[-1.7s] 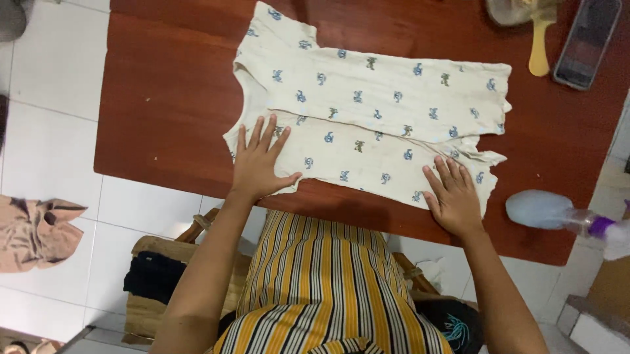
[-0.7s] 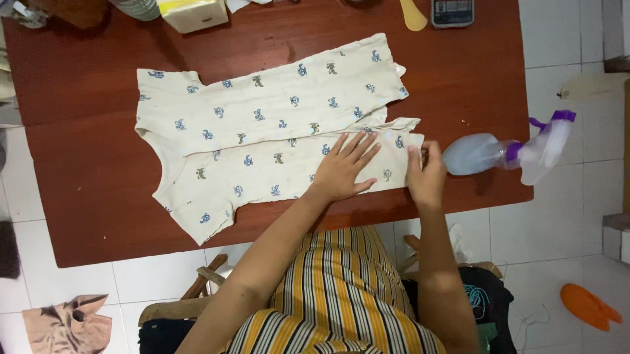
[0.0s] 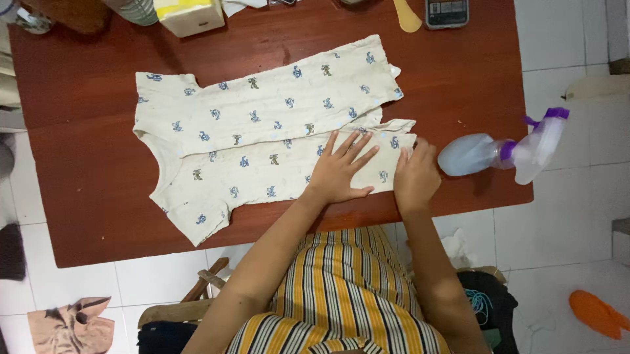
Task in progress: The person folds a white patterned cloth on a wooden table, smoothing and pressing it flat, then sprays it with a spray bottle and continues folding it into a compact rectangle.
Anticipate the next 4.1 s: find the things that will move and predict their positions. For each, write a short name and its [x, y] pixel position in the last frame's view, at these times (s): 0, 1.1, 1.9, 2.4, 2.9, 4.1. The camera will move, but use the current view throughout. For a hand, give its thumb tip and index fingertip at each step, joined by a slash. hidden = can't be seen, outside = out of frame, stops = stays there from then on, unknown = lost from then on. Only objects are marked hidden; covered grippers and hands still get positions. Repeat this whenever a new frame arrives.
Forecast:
left hand: [374, 189]/[380, 146] [258, 178]/[231, 152] [220, 198]/[188, 167] [177, 116]/[163, 89] [182, 115]/[149, 84] [267, 120]/[255, 77]
right hand: [406, 147]/[416, 142] [357, 169]/[363, 142] [271, 186]/[255, 168] [198, 131]/[184, 118] [188, 127]/[170, 105] [322, 63]/[352, 43]

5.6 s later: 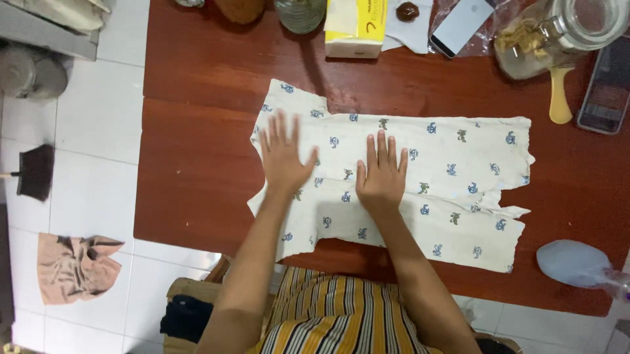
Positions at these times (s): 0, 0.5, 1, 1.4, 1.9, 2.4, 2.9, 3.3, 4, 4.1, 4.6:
left hand: [317, 148]/[299, 115] [337, 190]/[339, 165] [340, 206]/[339, 177] [323, 210]/[315, 184] [361, 211]/[372, 190] [396, 207]/[415, 181] [357, 152]/[356, 123] [312, 133]/[297, 100] [319, 167]/[274, 130] [319, 165]/[273, 130] [301, 139]/[260, 110]
right hand: [359, 161]/[370, 136] [346, 201]/[341, 180] [408, 235]/[403, 212] [435, 235]/[439, 210] [413, 228]/[421, 203] [426, 232]/[432, 208] [368, 157]/[378, 129] [419, 152]/[433, 127] [278, 136]/[267, 114] [273, 129]/[264, 102] [383, 106]/[375, 85]

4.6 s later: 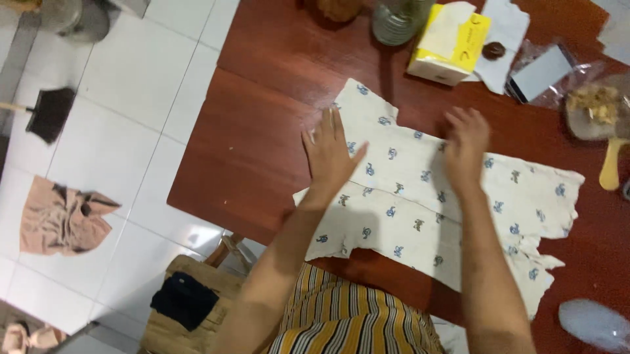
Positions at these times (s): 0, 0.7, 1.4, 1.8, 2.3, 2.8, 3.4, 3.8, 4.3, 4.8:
white patterned baby romper: [429, 205] [434, 206] [429, 227] [426, 226] [426, 227] [427, 226] [429, 223] [428, 223] [437, 205] [434, 205]
left hand: [365, 145]/[335, 108] [346, 116]/[345, 109] [308, 176]/[323, 174] [306, 161]/[310, 147] [312, 147]/[309, 137] [321, 146]/[318, 127] [323, 138]/[327, 125] [327, 159]/[324, 137] [340, 115]/[324, 97] [380, 195]/[387, 170]
right hand: [451, 133]/[450, 111] [551, 193]/[555, 188] [540, 266]/[537, 243] [526, 269]/[526, 242] [528, 253]/[528, 239] [537, 257]/[536, 243] [550, 261]/[546, 236] [552, 261]/[543, 237] [556, 192]/[569, 177] [382, 195]/[388, 174]

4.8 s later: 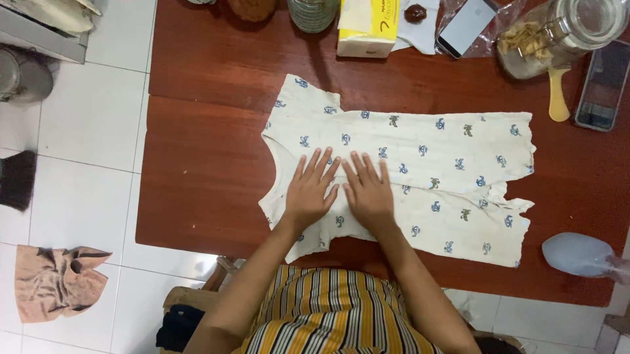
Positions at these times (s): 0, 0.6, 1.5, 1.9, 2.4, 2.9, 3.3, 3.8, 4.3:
dark smartphone in a grey case: [603, 86] [603, 86] [627, 79] [615, 74] [617, 76] [616, 76] [615, 76] [620, 76] outside
left hand: [340, 184]/[341, 158] [339, 186]/[339, 156] [358, 183]/[341, 159] stops
right hand: [343, 183]/[344, 161] [466, 223]/[496, 209] [576, 104]/outside [566, 93]/outside [566, 93]/outside [566, 94]/outside [566, 92]/outside [571, 92]/outside [585, 91]/outside

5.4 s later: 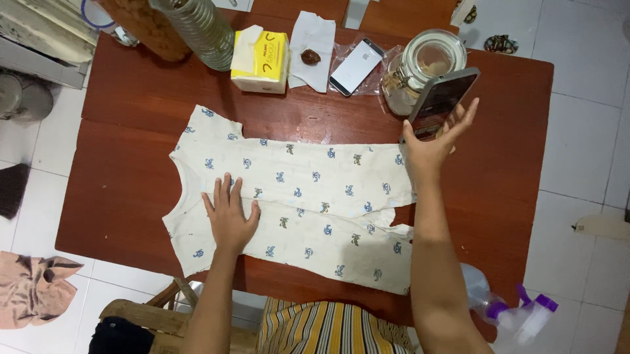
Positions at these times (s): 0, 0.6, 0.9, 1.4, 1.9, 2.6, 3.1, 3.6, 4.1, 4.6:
left hand: [255, 202]/[241, 181] [255, 202]/[240, 180] [254, 202]/[240, 180] [254, 203]/[240, 181] [253, 202]/[239, 181] [254, 203]/[239, 181] [254, 203]/[240, 179] [264, 219]/[265, 191] [215, 229]/[223, 203] [171, 239]/[158, 219]
right hand: [404, 120]/[476, 100] [414, 112]/[484, 98] [416, 107]/[493, 92] [417, 100]/[485, 77] [416, 99]/[479, 82] [415, 97]/[484, 79] [330, 203]/[351, 179] [271, 213]/[288, 187] [349, 249]/[365, 228] [398, 273]/[410, 281]

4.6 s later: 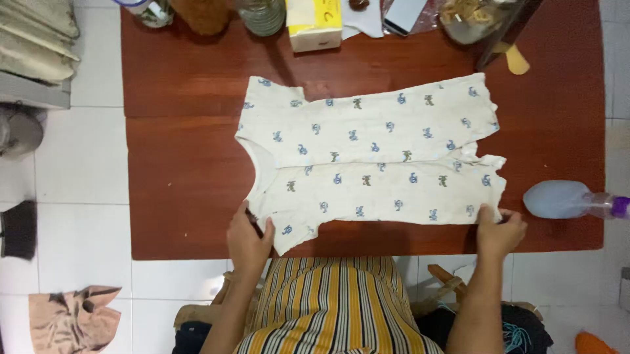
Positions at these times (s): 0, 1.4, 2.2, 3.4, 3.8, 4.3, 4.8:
white patterned baby romper: [369, 159] [368, 165] [369, 152] [367, 145] stops
left hand: [268, 218]/[246, 202] [267, 237]/[287, 224] [264, 191]/[267, 189] [273, 160]/[259, 154] [348, 215]/[347, 177] [313, 216]/[312, 179] [404, 212]/[425, 196]
right hand: [486, 206]/[500, 211] [477, 232]/[481, 213] [503, 184]/[507, 181] [482, 162]/[492, 155] [346, 198]/[347, 170] [429, 201]/[436, 174] [461, 186]/[480, 173]

